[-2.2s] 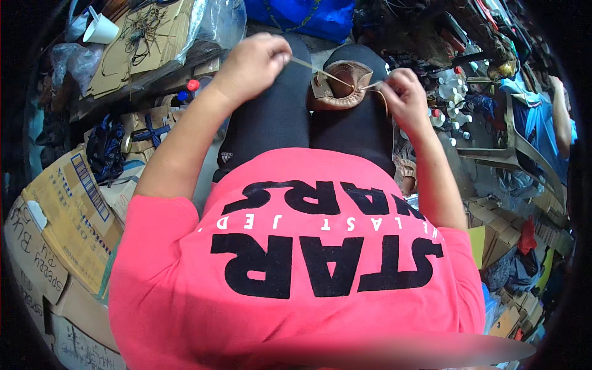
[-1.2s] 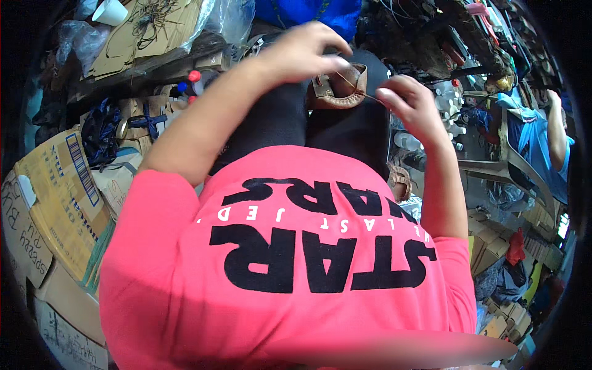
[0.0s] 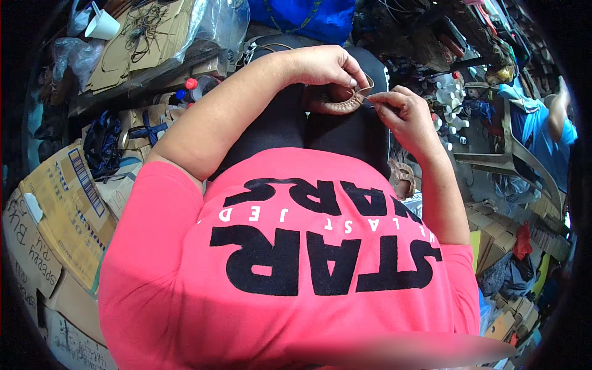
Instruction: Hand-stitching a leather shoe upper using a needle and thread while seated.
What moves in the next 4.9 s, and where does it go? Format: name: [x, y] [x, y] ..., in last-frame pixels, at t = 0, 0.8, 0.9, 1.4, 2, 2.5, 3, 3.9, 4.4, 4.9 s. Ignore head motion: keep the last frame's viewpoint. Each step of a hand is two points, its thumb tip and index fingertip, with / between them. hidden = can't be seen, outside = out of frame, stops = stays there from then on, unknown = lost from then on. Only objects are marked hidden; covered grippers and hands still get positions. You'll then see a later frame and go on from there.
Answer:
tan stitching thread: [368, 104] [368, 104] [367, 104] [329, 72] [336, 67] [296, 50] [285, 57] [374, 98] [315, 53] [291, 56]
left hand: [354, 88]/[365, 90] [354, 90]/[365, 89] [353, 90]/[364, 88] [320, 85]/[336, 81] [333, 84]/[342, 83] [340, 89]/[349, 87] [343, 94]/[349, 88] [345, 90]/[346, 88] [324, 89]/[326, 86] [386, 114]/[379, 118]
right hand: [379, 108]/[373, 100] [373, 103]/[368, 95] [369, 102]/[366, 95] [369, 114]/[361, 98] [378, 104]/[365, 94] [375, 104]/[364, 94] [366, 102]/[362, 92] [404, 108]/[408, 108] [375, 100]/[374, 99] [397, 44]/[377, 49]

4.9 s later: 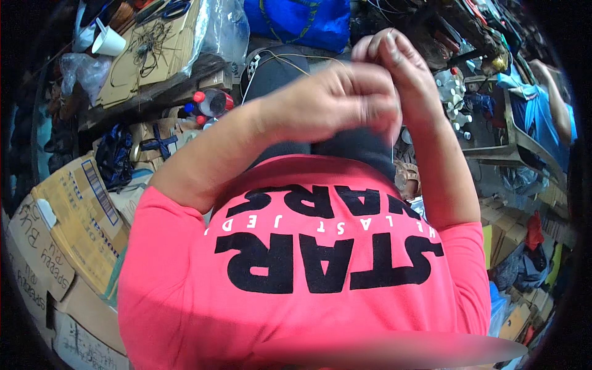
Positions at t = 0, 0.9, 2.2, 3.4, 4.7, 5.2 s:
tan stitching thread: [292, 64] [345, 87] [366, 97] [340, 91] [369, 106] [340, 91]
left hand: [384, 111]/[378, 117] [295, 81]/[288, 82] [356, 90]/[360, 90] [307, 93]/[294, 89] [333, 113]/[336, 101] [334, 73]/[335, 64]
right hand: [390, 46]/[373, 52] [386, 103]/[387, 108] [373, 102]/[372, 94] [373, 97]/[377, 90] [356, 88]/[362, 94] [356, 103]/[370, 112]

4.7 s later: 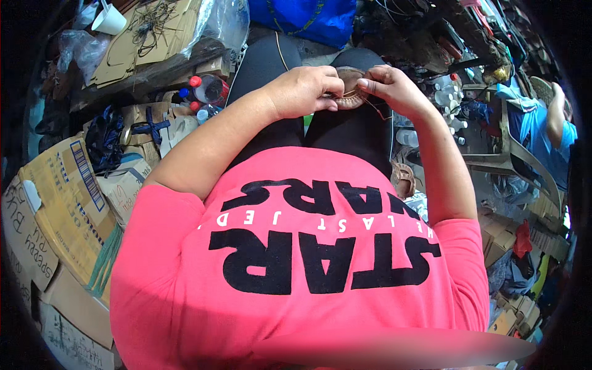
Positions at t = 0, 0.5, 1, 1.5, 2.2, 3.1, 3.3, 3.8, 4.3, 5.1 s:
brown leather shoe upper: [348, 90] [336, 88] [336, 93] [335, 93] [338, 93] [338, 88] [341, 88] stops
tan stitching thread: [369, 102] [342, 84] [369, 103] [366, 103] [366, 104] [328, 83] [341, 84] [335, 62] [315, 94] [363, 93]
left hand: [333, 106]/[336, 95] [337, 66]/[338, 58] [362, 87]/[355, 80] [347, 86]/[362, 86] [355, 88]/[365, 88] [324, 62]/[343, 59] [322, 87]/[334, 81] [332, 82]/[343, 79] [343, 88]/[351, 86] [349, 92]/[348, 87]
right hand: [357, 83]/[362, 89] [357, 98]/[370, 108] [394, 116]/[400, 128] [384, 111]/[374, 97] [378, 105]/[369, 94] [371, 105]/[364, 92] [370, 112]/[361, 95] [376, 104]/[364, 93] [372, 103]/[362, 92] [363, 97]/[364, 94]

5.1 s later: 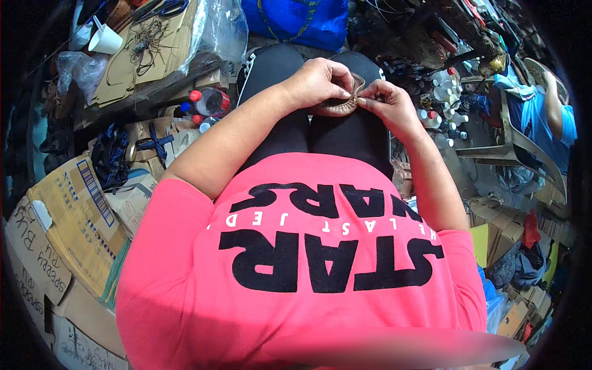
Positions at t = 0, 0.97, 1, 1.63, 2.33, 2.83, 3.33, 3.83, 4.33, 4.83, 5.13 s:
tan stitching thread: [361, 97] [370, 89] [369, 90] [339, 89] [341, 87] [347, 91] [342, 89] [361, 94] [362, 97] stops
metal sewing needle: hidden hidden hidden hidden [453, 132] [434, 121] [404, 108] [360, 91] stops
left hand: [346, 97]/[345, 92] [341, 94]/[340, 90] [340, 94]/[339, 90] [249, 74]/[251, 74] [87, 61]/[81, 61] [289, 85]/[298, 57] [257, 58]/[257, 54] [347, 91]/[345, 84] [349, 91]/[352, 89] [352, 92]/[355, 90] [349, 94]/[356, 92]
right hand: [360, 101]/[362, 98] [403, 80]/[405, 75] [396, 85]/[398, 80] [418, 99]/[416, 99] [466, 148]/[466, 142] [395, 126]/[393, 107] [395, 99]/[387, 94] [373, 91]/[369, 85] [372, 96]/[368, 90] [371, 97]/[367, 91] [366, 104]/[365, 98]

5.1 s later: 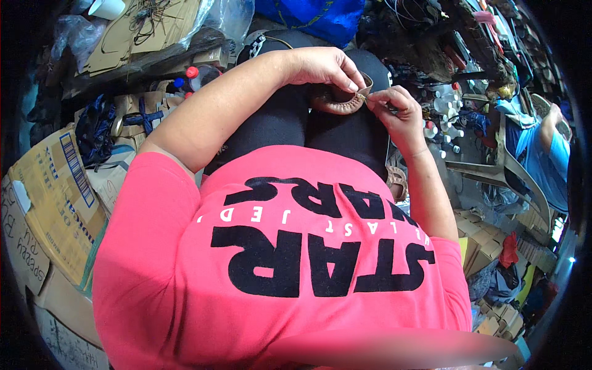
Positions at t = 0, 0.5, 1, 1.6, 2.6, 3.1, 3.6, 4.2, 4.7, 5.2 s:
tan stitching thread: [368, 102] [370, 108] [345, 89] [355, 88] [281, 49] [377, 108] [371, 109] [371, 108] [370, 108] [346, 83]
metal sewing needle: [364, 95] hidden hidden hidden hidden [419, 110] [368, 101] [366, 101] [366, 99] hidden
left hand: [357, 94]/[363, 92] [348, 94]/[363, 93] [309, 77]/[310, 67] [306, 16]/[308, 40] [361, 90]/[359, 81] [364, 92]/[360, 88] [356, 92]/[366, 93] [362, 94]/[367, 94] [360, 94]/[366, 95] [327, 70]/[351, 70]
right hand: [371, 106]/[372, 100] [376, 102]/[371, 98] [374, 107]/[378, 98] [430, 94]/[421, 111] [366, 104]/[374, 115] [421, 129]/[416, 138] [385, 118]/[378, 105] [382, 114]/[375, 102] [379, 110]/[372, 100] [374, 115]/[370, 102]

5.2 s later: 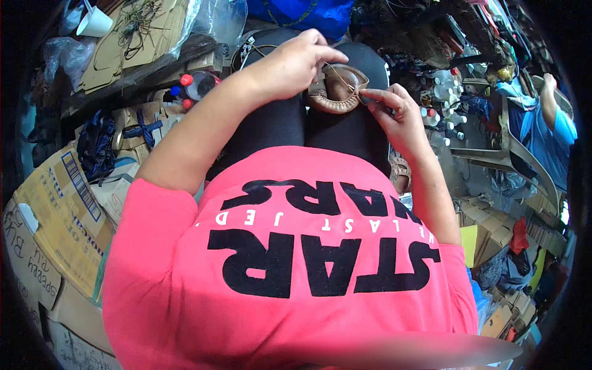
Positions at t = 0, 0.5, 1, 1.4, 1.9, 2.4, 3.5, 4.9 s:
tan stitching thread: [339, 78] [339, 67] [340, 68] [275, 49] [340, 72] [342, 73] [286, 56] [378, 101]
left hand: [318, 66]/[343, 63] [329, 82]/[340, 80] [332, 82]/[342, 80] [335, 84]/[344, 82] [329, 90]/[337, 85] [325, 86]/[337, 83] [346, 90]/[350, 83] [367, 100]/[349, 91]
right hand: [371, 107]/[365, 95] [376, 107]/[363, 93] [376, 102]/[363, 92] [372, 101]/[361, 90] [370, 106]/[362, 91] [371, 106]/[363, 92] [362, 93]/[362, 89] [414, 110]/[417, 111]

